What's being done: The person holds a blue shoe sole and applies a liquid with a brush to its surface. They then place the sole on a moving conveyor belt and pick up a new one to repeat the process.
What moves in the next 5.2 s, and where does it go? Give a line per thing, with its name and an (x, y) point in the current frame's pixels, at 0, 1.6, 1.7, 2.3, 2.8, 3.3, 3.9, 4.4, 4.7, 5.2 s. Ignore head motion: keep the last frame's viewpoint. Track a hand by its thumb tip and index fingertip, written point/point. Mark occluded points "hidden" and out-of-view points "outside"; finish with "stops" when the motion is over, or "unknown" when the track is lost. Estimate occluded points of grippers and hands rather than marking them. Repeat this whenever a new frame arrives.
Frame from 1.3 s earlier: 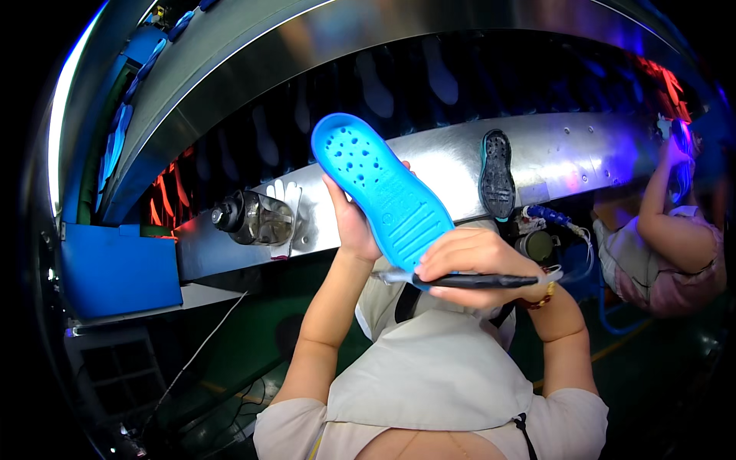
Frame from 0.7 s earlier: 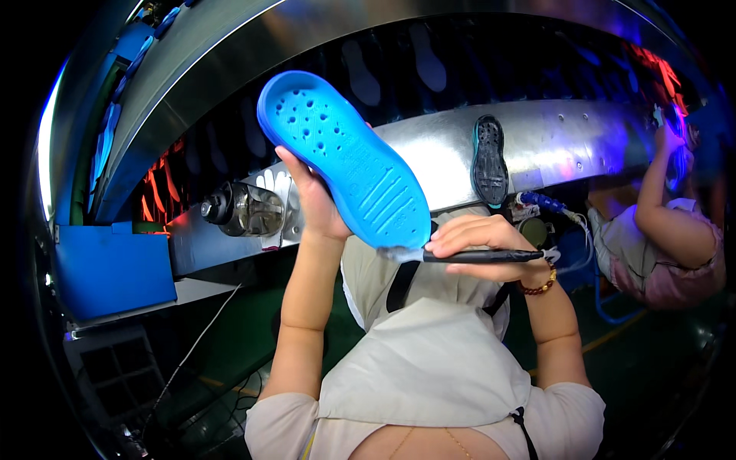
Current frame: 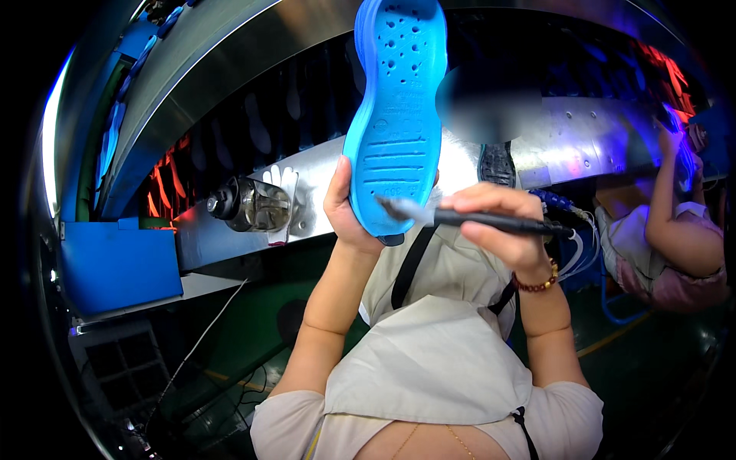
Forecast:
black-handled glue brush with tube: (474, 219) (510, 210) (512, 211) (464, 153) (503, 130) (465, 203) (546, 172) (552, 165) (547, 169) (548, 171)
blue shoe sole: (397, 121) (415, 208) (414, 205) (433, 185) (428, 174) (414, 166) (401, 168) (123, 101) (121, 114) (121, 114)
left hand: (329, 159)/(390, 127) (380, 192)/(399, 195) (377, 191)/(398, 194) (417, 175)/(438, 179) (404, 176)/(422, 175) (383, 169)/(412, 168) (340, 181)/(388, 170) (112, 164)/(120, 117) outside outside
right hand: (463, 232)/(454, 210) (497, 227)/(485, 214) (496, 231)/(484, 217) (433, 156)/(442, 176) (486, 116)/(484, 127) (455, 203)/(449, 181) (585, 173)/(559, 164) (586, 172)/(566, 163) (576, 171)/(556, 161) (562, 186)/(557, 169)

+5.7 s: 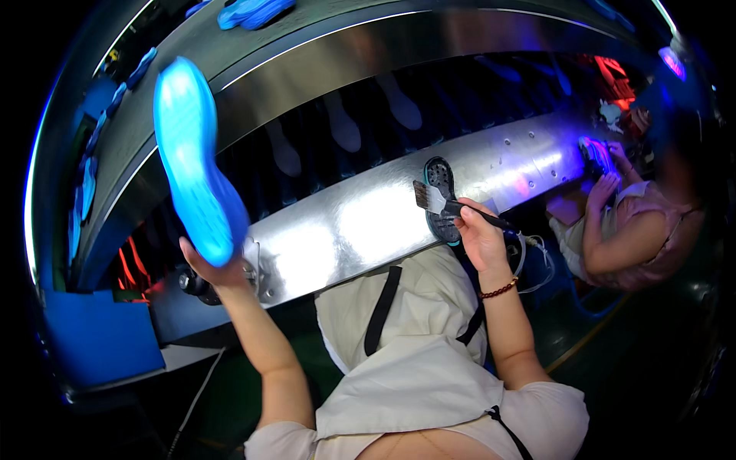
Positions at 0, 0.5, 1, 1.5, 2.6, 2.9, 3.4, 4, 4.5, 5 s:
black-handled glue brush with tube: (462, 210) (409, 206) (408, 291) (407, 246) (420, 286) (410, 265) (417, 295) (439, 276) (449, 281) (412, 299)
blue shoe sole: (198, 163) (374, 256) (341, 247) (360, 257) (297, 233) (307, 213) (392, 224) (387, 267) (341, 260) (348, 245)
left hand: (184, 239)/(204, 196) (317, 242)/(386, 225) (293, 240)/(343, 220) (302, 240)/(363, 218) (232, 250)/(297, 193) (258, 247)/(321, 196) (332, 247)/(370, 233) (345, 265)/(371, 261) (271, 245)/(319, 236) (300, 231)/(347, 208)
right hand: (463, 211)/(459, 200) (404, 208)/(398, 199) (399, 298)/(391, 286) (393, 257)/(382, 244) (421, 299)/(408, 284) (413, 273)/(399, 261) (415, 310)/(401, 296) (435, 297)/(419, 290) (446, 292)/(432, 280) (404, 298)/(397, 291)

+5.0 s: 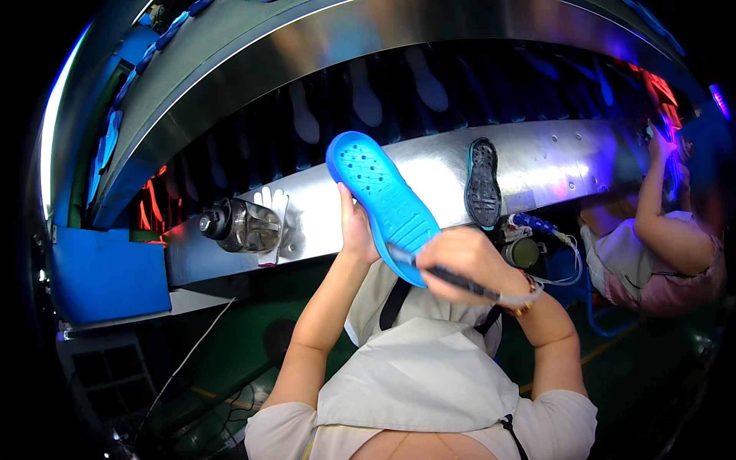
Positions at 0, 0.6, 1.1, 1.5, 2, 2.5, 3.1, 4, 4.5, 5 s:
black-handled glue brush with tube: (443, 274) (453, 224) (454, 275) (467, 265) (463, 225) (466, 214) (469, 228) (446, 256) (457, 282) (480, 251)
blue shoe sole: (385, 207) (384, 203) (375, 197) (367, 194) (368, 176) (399, 127) (411, 134) (388, 114) (403, 115) (451, 195)
left hand: (337, 184)/(390, 170) (322, 183)/(379, 158) (311, 176)/(372, 155) (306, 176)/(366, 155) (304, 162)/(370, 139) (356, 177)/(401, 147) (363, 176)/(399, 148) (335, 145)/(387, 126) (344, 134)/(394, 128) (409, 170)/(434, 186)
right hand: (434, 271)/(429, 262) (438, 244)/(431, 226) (444, 285)/(431, 270) (453, 274)/(439, 258) (454, 230)/(447, 216) (459, 219)/(455, 200) (454, 233)/(456, 213) (437, 255)/(431, 238) (434, 287)/(427, 280) (473, 263)/(458, 257)

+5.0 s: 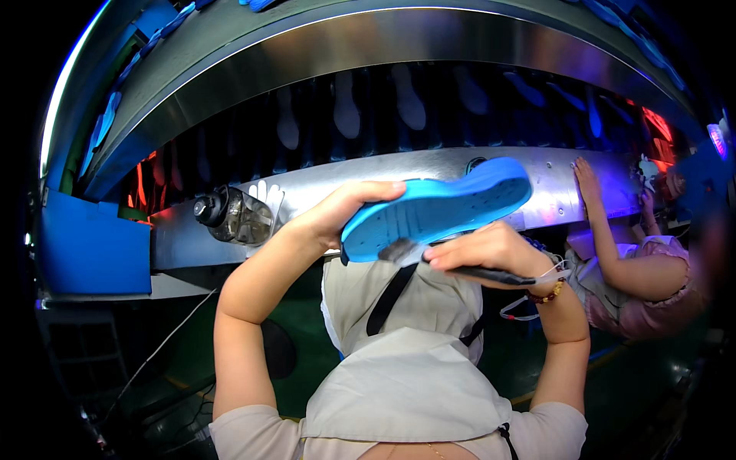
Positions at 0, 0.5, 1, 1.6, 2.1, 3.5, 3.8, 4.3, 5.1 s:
black-handled glue brush with tube: (458, 266) (488, 236) (445, 234) (465, 172) (448, 186) (527, 168) (496, 90) (488, 88) (483, 90)
blue shoe sole: (435, 212) (415, 214) (417, 180) (409, 189) (412, 188) (113, 84) (120, 75) stops
left hand: (397, 185)/(419, 200) (389, 193)/(402, 206) (371, 175)/(412, 179) (378, 184)/(410, 186) (394, 186)/(413, 185) (115, 127)/(132, 90) outside (253, 3)/outside outside
right hand: (451, 276)/(437, 269) (477, 249)/(468, 238) (443, 230)/(439, 222) (462, 168)/(458, 164) (442, 175)/(438, 172) (520, 153)/(532, 128) (489, 83)/(520, 43) (478, 79)/(509, 48) (472, 76)/(497, 43)

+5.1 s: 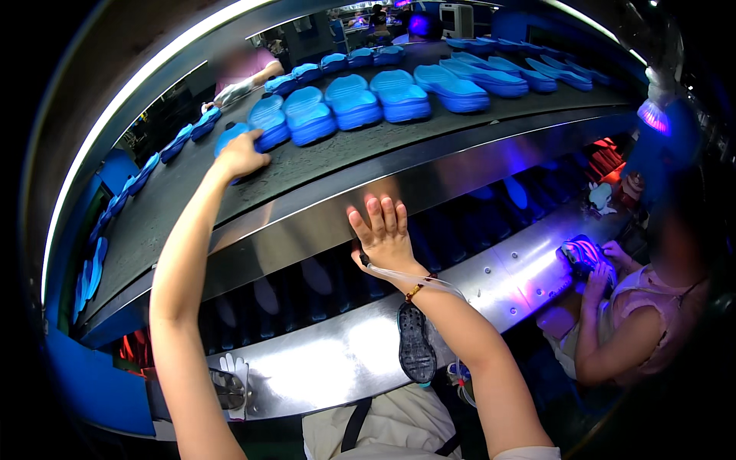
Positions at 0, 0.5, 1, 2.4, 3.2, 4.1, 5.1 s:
black-handled glue brush with tube: (365, 259) (369, 249) (372, 250) (381, 349) (356, 389) (375, 430) (375, 414)
blue shoe sole: (236, 147) (244, 171) (279, 339) (377, 377) (364, 379) (300, 346) (350, 308)
left hand: (264, 159)/(259, 130) (220, 203)/(215, 200) (244, 379)/(280, 351) (317, 372)/(370, 366) (289, 373)/(343, 361) (231, 376)/(281, 339) (280, 373)/(333, 346)
right hand: (360, 240)/(353, 210) (369, 238)/(365, 205) (374, 236)/(370, 201) (374, 349)/(372, 339) (351, 403)/(342, 390) (371, 438)/(360, 428) (380, 419)/(372, 405)

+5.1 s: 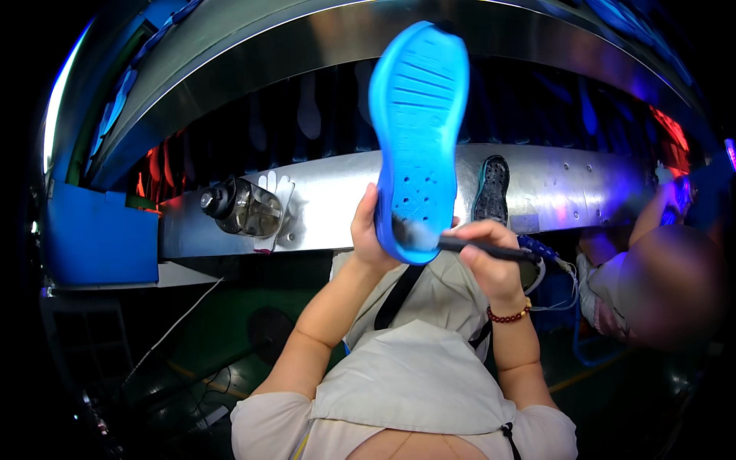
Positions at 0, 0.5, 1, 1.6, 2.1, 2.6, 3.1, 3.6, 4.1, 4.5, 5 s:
black-handled glue brush with tube: (462, 245) (483, 296) (493, 278) (473, 231) (474, 241) (466, 287) (463, 257) (462, 271) (456, 316) (479, 275) (507, 258)
blue shoe sole: (419, 143) (452, 222) (430, 234) (414, 218) (398, 214) (365, 181) (405, 145) (405, 132) (442, 160) (453, 231) (435, 218)
left hand: (356, 180)/(423, 160) (412, 206)/(441, 219) (393, 211)/(416, 223) (362, 172)/(431, 180) (339, 174)/(405, 164) (292, 152)/(368, 125) (354, 175)/(400, 155) (349, 160)/(396, 140) (379, 154)/(426, 155) (431, 204)/(448, 218) (405, 198)/(425, 208)
right hand: (466, 253)/(461, 234) (474, 303)/(462, 294) (482, 284)/(473, 274) (462, 235)/(458, 220) (451, 261)/(450, 248) (456, 294)/(450, 280) (452, 265)/(449, 249) (445, 277)/(442, 259) (443, 317)/(434, 307) (473, 288)/(464, 281) (497, 277)/(482, 259)

